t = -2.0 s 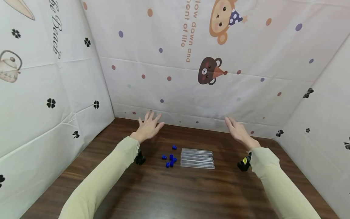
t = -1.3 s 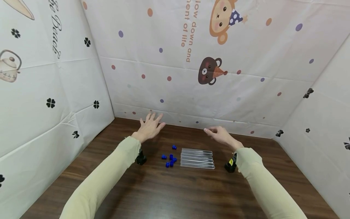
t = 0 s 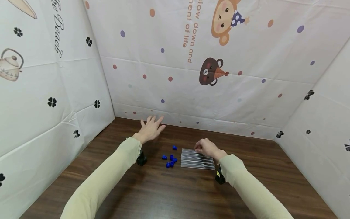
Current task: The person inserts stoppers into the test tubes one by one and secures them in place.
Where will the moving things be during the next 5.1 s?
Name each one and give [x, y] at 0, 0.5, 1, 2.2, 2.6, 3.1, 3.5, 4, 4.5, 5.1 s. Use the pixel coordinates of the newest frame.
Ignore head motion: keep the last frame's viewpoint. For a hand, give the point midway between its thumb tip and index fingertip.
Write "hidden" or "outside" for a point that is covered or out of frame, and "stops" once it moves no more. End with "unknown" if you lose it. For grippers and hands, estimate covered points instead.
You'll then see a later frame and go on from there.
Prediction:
clear test tube: [197, 151] [197, 150] [197, 142] [199, 124] [200, 124] [201, 125] [202, 126] [202, 127] [200, 130] [198, 129]
blue stopper: [175, 148] [175, 148] [175, 148] [175, 148] [175, 148] [175, 147] [175, 139] [176, 128] [179, 125] [183, 125]
left hand: [165, 121] [164, 123] [163, 125] [171, 144] [176, 149] [176, 150] [176, 141] [177, 131] [180, 127] [184, 128]
right hand: [197, 152] [196, 152] [197, 143] [199, 124] [199, 125] [201, 126] [202, 126] [201, 127] [198, 130] [196, 130]

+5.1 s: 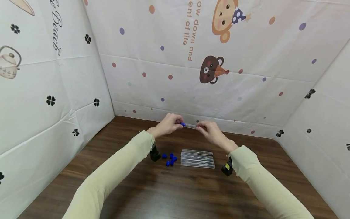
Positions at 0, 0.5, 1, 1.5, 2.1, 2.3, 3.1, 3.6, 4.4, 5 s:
clear test tube: [199, 128] [198, 128] [197, 130] [199, 130] [199, 131] [199, 132] [206, 127] [221, 128] [242, 134] [250, 144]
blue stopper: [183, 124] [184, 126] [184, 127] [186, 128] [187, 129] [187, 130] [194, 124] [212, 121] [236, 126] [244, 136]
left hand: [184, 126] [185, 127] [185, 129] [186, 130] [187, 132] [187, 132] [184, 128] [176, 131] [173, 134] [173, 136]
right hand: [196, 129] [195, 128] [194, 130] [195, 131] [195, 132] [195, 132] [204, 128] [222, 128] [243, 135] [252, 146]

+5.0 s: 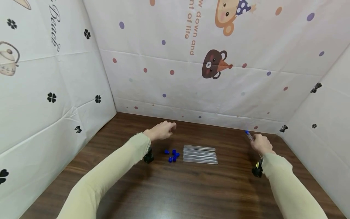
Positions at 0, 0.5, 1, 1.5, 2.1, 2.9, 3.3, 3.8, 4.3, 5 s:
clear test tube: [253, 141] [256, 149] [257, 152] [257, 154] hidden hidden [258, 154] stops
blue stopper: [247, 132] [250, 138] [249, 141] stops
right hand: [255, 142] [258, 149] [258, 152] [257, 148] [237, 129] [213, 133] [206, 139] [203, 146] [201, 148] [199, 148]

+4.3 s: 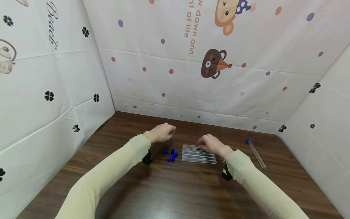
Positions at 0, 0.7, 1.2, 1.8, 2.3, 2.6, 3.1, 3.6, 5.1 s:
clear test tube: [199, 147] [198, 147] [200, 139] [209, 126] [210, 122] [212, 121] [212, 120] [209, 121] [199, 127]
blue stopper: [173, 151] [173, 151] [173, 151] [173, 151] [173, 151] [174, 151] [174, 143] [176, 130] [183, 124]
left hand: [173, 136] [173, 137] [171, 138] [173, 146] [174, 153] [175, 153] [175, 144] [178, 132] [184, 125]
right hand: [199, 148] [198, 148] [200, 141] [208, 127] [212, 122] [212, 121] [212, 120] [209, 121] [199, 128]

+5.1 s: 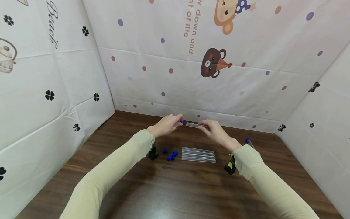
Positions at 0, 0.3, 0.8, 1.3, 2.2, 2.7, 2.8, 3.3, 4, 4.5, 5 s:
clear test tube: [199, 126] [199, 126] [198, 126] [199, 127] [198, 127] [197, 129] [198, 129] [198, 130] [199, 128] [216, 121] [232, 122]
blue stopper: [183, 123] [183, 123] [184, 123] [184, 124] [184, 125] [184, 127] [185, 127] [185, 127] [187, 125] [206, 112] [225, 112]
left hand: [184, 124] [184, 125] [184, 125] [185, 126] [185, 127] [185, 130] [185, 130] [185, 130] [188, 126] [184, 125] [182, 132]
right hand: [199, 128] [198, 128] [198, 128] [198, 128] [196, 129] [196, 129] [196, 130] [195, 130] [196, 128] [216, 120] [232, 122]

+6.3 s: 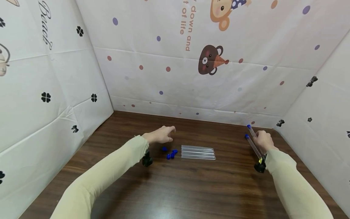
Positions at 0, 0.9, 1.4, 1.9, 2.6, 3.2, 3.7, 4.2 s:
clear test tube: [255, 137] [258, 146] [258, 149] [258, 149] hidden hidden hidden [258, 149]
blue stopper: [249, 127] [249, 134] stops
right hand: [259, 139] [261, 145] [261, 146] [261, 146] [255, 136] [237, 127] [223, 127] [211, 137]

